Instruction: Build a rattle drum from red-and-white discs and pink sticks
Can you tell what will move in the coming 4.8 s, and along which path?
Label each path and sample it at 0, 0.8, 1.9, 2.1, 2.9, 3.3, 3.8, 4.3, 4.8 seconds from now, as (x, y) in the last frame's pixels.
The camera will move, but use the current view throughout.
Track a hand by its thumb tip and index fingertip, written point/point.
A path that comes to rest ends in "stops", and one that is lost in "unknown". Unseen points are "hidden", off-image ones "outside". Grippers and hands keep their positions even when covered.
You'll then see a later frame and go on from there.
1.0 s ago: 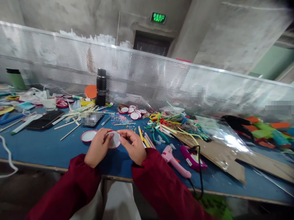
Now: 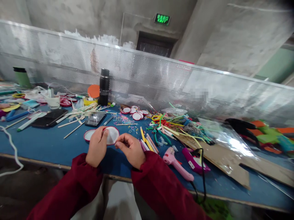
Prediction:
red-rimmed white disc drum head: (111, 136) (108, 133) (120, 141) (121, 141) (120, 147) (116, 141) (117, 145) (119, 144) (106, 132)
left hand: (107, 129)/(110, 131) (104, 128)/(105, 127) (118, 138)/(120, 133) (120, 139)/(122, 131) (120, 139)/(119, 139) (115, 134)/(114, 135) (118, 138)/(117, 133) (117, 137)/(120, 134) (103, 126)/(102, 124)
right hand: (116, 143)/(117, 143) (114, 146)/(112, 143) (121, 138)/(121, 142) (127, 133)/(127, 136) (126, 135)/(124, 127) (118, 148)/(123, 127) (113, 156)/(119, 135) (112, 152)/(119, 137) (110, 151)/(104, 149)

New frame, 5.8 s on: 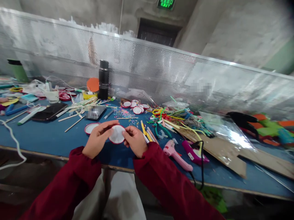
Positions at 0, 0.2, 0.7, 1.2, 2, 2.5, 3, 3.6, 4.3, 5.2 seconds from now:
red-rimmed white disc drum head: (117, 134) (120, 132) (118, 136) (116, 138) (116, 135) (116, 133) (116, 136) (116, 136) (110, 139) (111, 142)
small thin rubber band: hidden hidden hidden hidden hidden hidden hidden hidden (114, 113) (116, 127)
left hand: (115, 127)/(117, 122) (115, 128)/(116, 121) (116, 128)/(118, 126) (116, 129)/(119, 128) (114, 126)/(118, 127) (111, 126)/(115, 125) (112, 127)/(117, 126) (113, 127)/(117, 126) (110, 123)/(113, 122) (118, 128)/(117, 130)
right hand: (121, 131)/(123, 133) (124, 130)/(125, 133) (122, 134)/(124, 136) (121, 136)/(122, 138) (121, 133)/(123, 135) (126, 114)/(126, 114) unknown

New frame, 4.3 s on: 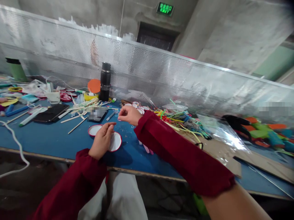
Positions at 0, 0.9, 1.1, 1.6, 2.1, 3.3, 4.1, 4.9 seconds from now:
red-rimmed white disc drum head: (114, 141) (116, 145) (116, 146) (115, 144) (114, 145) (118, 135) (117, 133) (109, 127)
small thin rubber band: (118, 116) (121, 129) (121, 131) (120, 130) (125, 129) hidden hidden hidden
left hand: (114, 125)/(117, 124) (123, 131)/(121, 132) (122, 131)/(119, 136) (121, 131)/(122, 132) (121, 129)/(119, 135) (118, 128)/(119, 127) (114, 127)/(113, 125) (105, 123)/(101, 121)
right hand: (118, 118)/(120, 116) (121, 128)/(124, 126) (121, 129)/(124, 128) (122, 131)/(123, 129) (132, 127)/(129, 127) (113, 148)/(117, 126) (112, 144)/(118, 127) (114, 139)/(114, 138)

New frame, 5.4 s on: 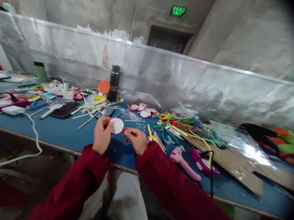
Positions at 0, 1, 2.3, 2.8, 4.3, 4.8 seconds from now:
red-rimmed white disc drum head: (116, 126) (122, 133) (132, 126) (131, 126) (123, 136) (122, 135)
left hand: (114, 122)/(111, 120) (120, 124)/(120, 123) (127, 132)/(127, 132) (126, 131)/(126, 134) (120, 129)/(121, 128) (119, 129)/(120, 124)
right hand: (124, 132)/(124, 131) (126, 132)/(128, 134) (133, 128)/(136, 127) (133, 128)/(135, 127) (135, 113)/(135, 113) unknown

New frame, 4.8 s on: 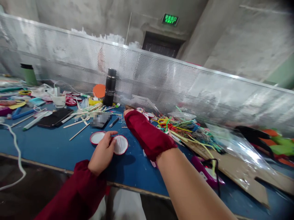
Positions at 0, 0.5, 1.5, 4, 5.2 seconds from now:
red-rimmed white disc drum head: (119, 145) (120, 145) (119, 144) (121, 148) (128, 148)
left hand: (116, 138)/(118, 133) (117, 140)/(120, 133) (116, 140)/(119, 133) (118, 140)/(123, 136) (138, 138)/(134, 134)

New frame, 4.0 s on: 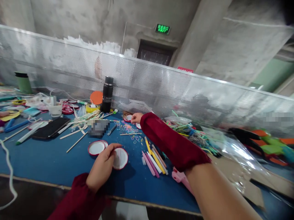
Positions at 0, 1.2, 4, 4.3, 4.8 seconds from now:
red-rimmed white disc drum head: (119, 158) (127, 158) (121, 158) (124, 153) (125, 155)
left hand: (116, 151)/(121, 146) (136, 148)/(132, 144) (128, 146)/(126, 146) (126, 146)/(125, 143) (129, 147)/(127, 142)
right hand: (131, 124)/(131, 123) (133, 146)/(134, 143) (136, 146)/(133, 134) (123, 167)/(127, 139) (122, 170)/(126, 142)

